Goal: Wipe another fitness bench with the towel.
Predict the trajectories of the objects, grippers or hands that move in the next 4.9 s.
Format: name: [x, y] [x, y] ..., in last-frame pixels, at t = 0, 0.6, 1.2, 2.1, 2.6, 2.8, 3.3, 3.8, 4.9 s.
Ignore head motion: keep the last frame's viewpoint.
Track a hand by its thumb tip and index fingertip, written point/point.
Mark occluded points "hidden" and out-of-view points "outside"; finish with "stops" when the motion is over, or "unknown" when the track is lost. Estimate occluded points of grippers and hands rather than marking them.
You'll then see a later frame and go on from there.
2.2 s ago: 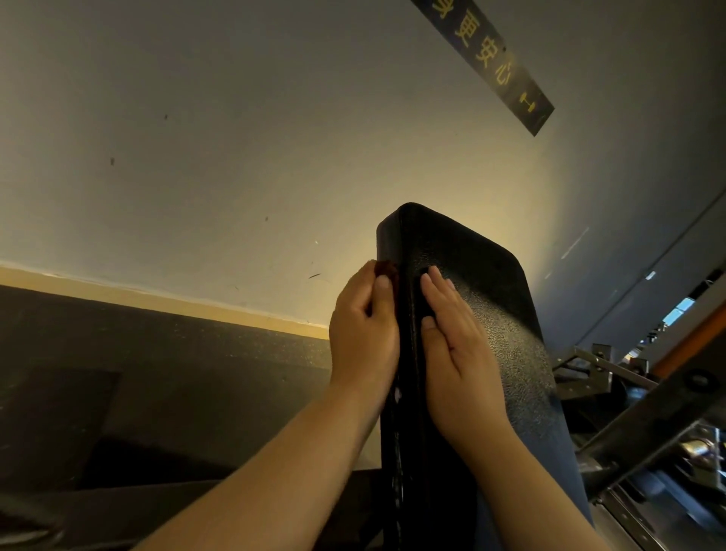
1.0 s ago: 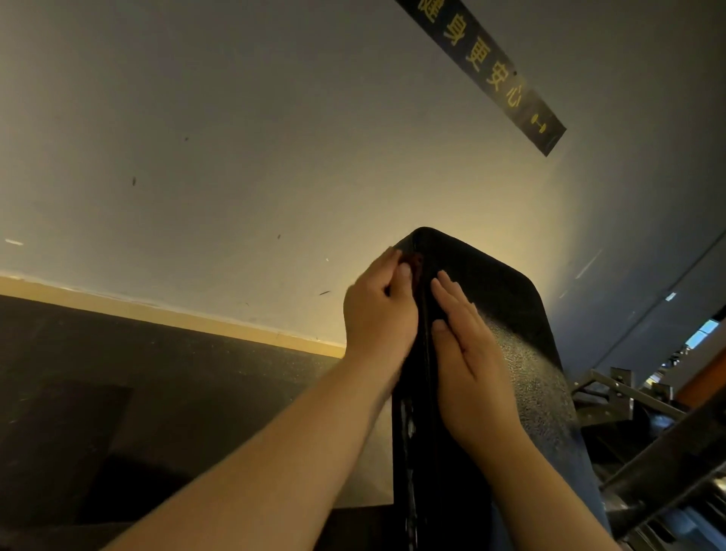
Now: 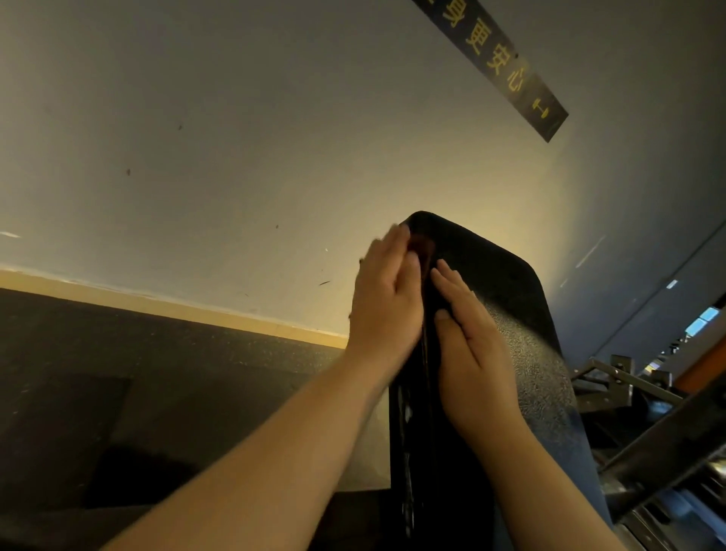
dark red towel: [421, 250] [413, 273] [416, 322] [412, 329] [415, 352] [411, 471] [409, 464] [412, 442] [403, 358]
left hand: [409, 251]/[406, 218] [404, 275]/[399, 243] [411, 339]/[400, 294] [401, 342]/[404, 318] [404, 373]/[403, 333] [413, 510]/[404, 446] [409, 494]/[397, 434] [406, 465]/[403, 413] [399, 364]/[388, 354]
right hand: [445, 311]/[432, 263] [441, 314]/[433, 264] [441, 312]/[434, 268] [447, 392]/[440, 335] [439, 393]/[436, 335] [442, 393]/[437, 336] [443, 394]/[440, 339] stops

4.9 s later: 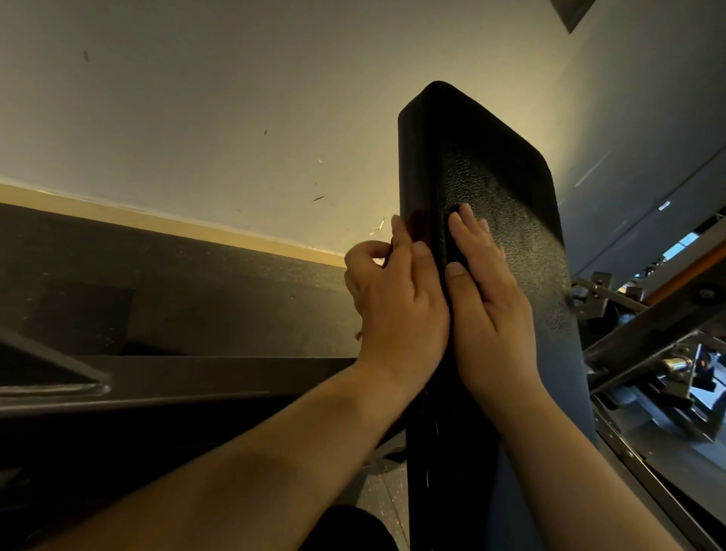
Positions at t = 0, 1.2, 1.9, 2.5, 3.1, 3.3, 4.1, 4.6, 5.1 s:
dark red towel: [419, 231] [425, 297] [429, 209] [426, 317] [423, 243] [423, 221] [433, 366] [435, 353] [436, 359]
left hand: [416, 234]/[402, 231] [423, 311]/[424, 286] [422, 223]/[411, 184] [426, 340]/[421, 289] [421, 255]/[406, 219] [420, 238]/[413, 200] [436, 387]/[428, 331] [433, 370]/[422, 316] [432, 382]/[418, 325]
right hand: [457, 265]/[457, 212] [460, 267]/[458, 212] [464, 266]/[456, 214] [462, 265]/[457, 214] [464, 267]/[458, 214] [464, 265]/[459, 213] [463, 267]/[459, 219] [467, 323]/[464, 267] [465, 332]/[463, 281]

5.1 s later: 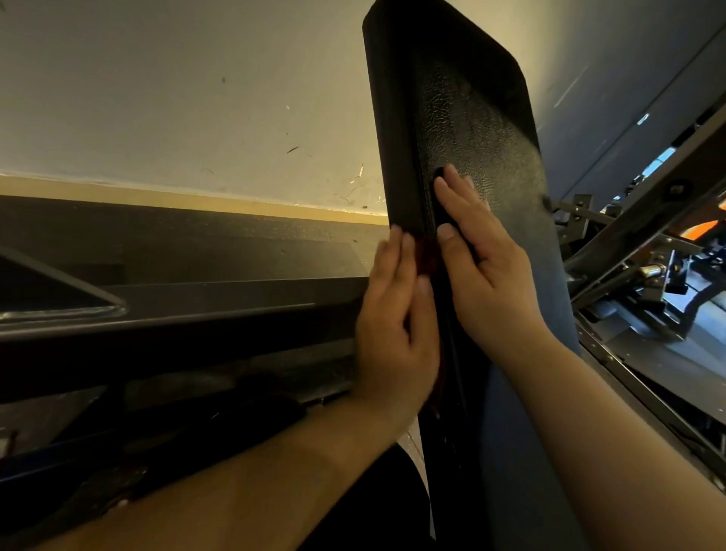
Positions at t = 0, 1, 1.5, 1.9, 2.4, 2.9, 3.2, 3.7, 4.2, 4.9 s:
dark red towel: [424, 259] [427, 308] [420, 252] [423, 260] [417, 221] [427, 237] [425, 324] [423, 322] [430, 279] [422, 282]
left hand: [422, 279]/[404, 231] [427, 325]/[418, 276] [410, 273]/[409, 246] [416, 280]/[418, 256] [413, 239]/[404, 202] [424, 263]/[406, 212] [445, 369]/[416, 304] [434, 351]/[415, 289] [427, 300]/[416, 251] [421, 313]/[414, 262]
right hand: [448, 230]/[443, 183] [461, 284]/[455, 234] [459, 283]/[454, 231] [458, 283]/[456, 230] [456, 282]/[454, 229] [464, 282]/[456, 233] stops

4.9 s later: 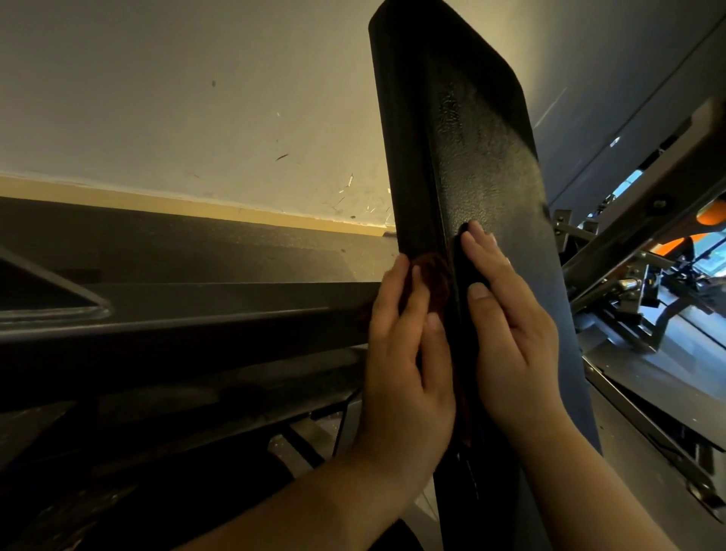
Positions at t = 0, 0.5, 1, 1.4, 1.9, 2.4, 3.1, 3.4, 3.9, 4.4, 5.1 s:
dark red towel: [434, 285] [438, 345] [443, 323] [426, 301] [431, 338] [438, 436] [431, 382] [434, 411] [438, 390] [443, 370] [436, 284]
left hand: [434, 317]/[426, 264] [458, 388]/[426, 318] [450, 365]/[426, 302] [423, 309]/[390, 257] [437, 353]/[394, 295] [469, 482]/[458, 415] [459, 420]/[452, 368] [462, 455]/[456, 403] [471, 441]/[465, 383] [470, 422]/[463, 358] [443, 322]/[428, 264]
right hand: [476, 290]/[470, 236] [477, 291]/[467, 239] [480, 289]/[469, 245] [478, 290]/[468, 243] [481, 288]/[470, 243] [481, 371]/[476, 309] [484, 371]/[477, 311] [484, 371]/[476, 311] [488, 376]/[480, 315] [488, 369]/[479, 310] [490, 370]/[476, 314]

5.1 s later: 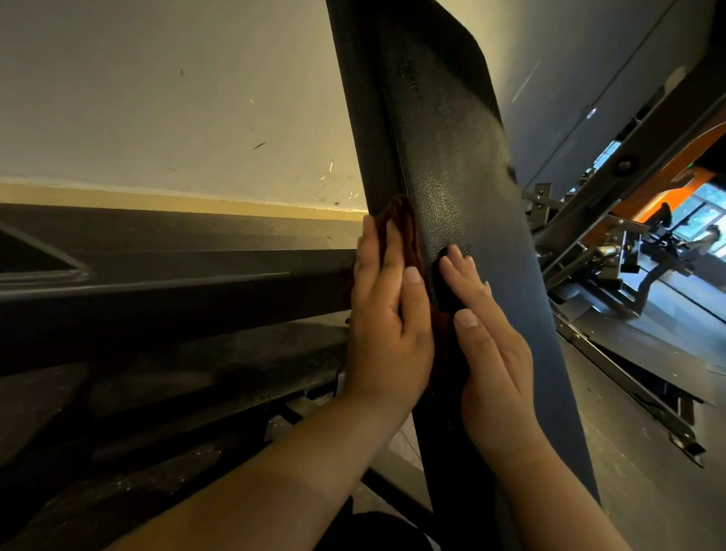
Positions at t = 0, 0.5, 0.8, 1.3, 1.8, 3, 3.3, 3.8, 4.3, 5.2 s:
dark red towel: [400, 239] [411, 298] [414, 346] [425, 394] [434, 443] [443, 390] [423, 358] [427, 393] [436, 452] [448, 501]
left hand: [409, 273]/[393, 220] [424, 326]/[405, 265] [441, 388]/[420, 327] [461, 441]/[436, 376] [471, 493]/[446, 422] [466, 434]/[447, 368] [449, 399]/[424, 338] [454, 443]/[434, 374] [468, 497]/[453, 426] outside/[471, 488]
right hand: [454, 313]/[441, 264] [458, 313]/[441, 264] [458, 344]/[450, 294] [470, 350]/[451, 302] [461, 345]/[453, 298] [477, 387]/[465, 332] [477, 388]/[465, 335] [476, 391]/[460, 339] stops

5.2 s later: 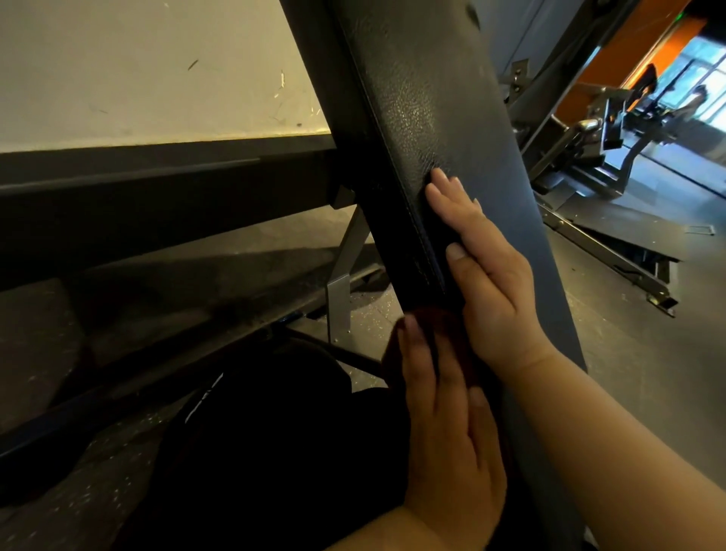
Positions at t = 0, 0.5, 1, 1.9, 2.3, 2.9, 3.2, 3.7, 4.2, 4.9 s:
dark red towel: [431, 341] [424, 322] [424, 326] [429, 322] [402, 230] [434, 334] [389, 233] [394, 244] [393, 230] outside
left hand: [477, 378]/[449, 321] [467, 359]/[448, 297] [470, 367]/[448, 304] [470, 369]/[452, 305] [431, 271]/[415, 209] [487, 372]/[461, 315] [409, 258]/[373, 198] [419, 272]/[389, 214] [421, 261]/[394, 196] outside
right hand: [451, 246]/[430, 200] [450, 247]/[430, 199] [453, 247]/[430, 201] [464, 249]/[443, 202] [462, 245]/[441, 199] [462, 248]/[441, 201] [458, 249]/[440, 203] [461, 250]/[440, 200] [462, 249]/[445, 198] outside

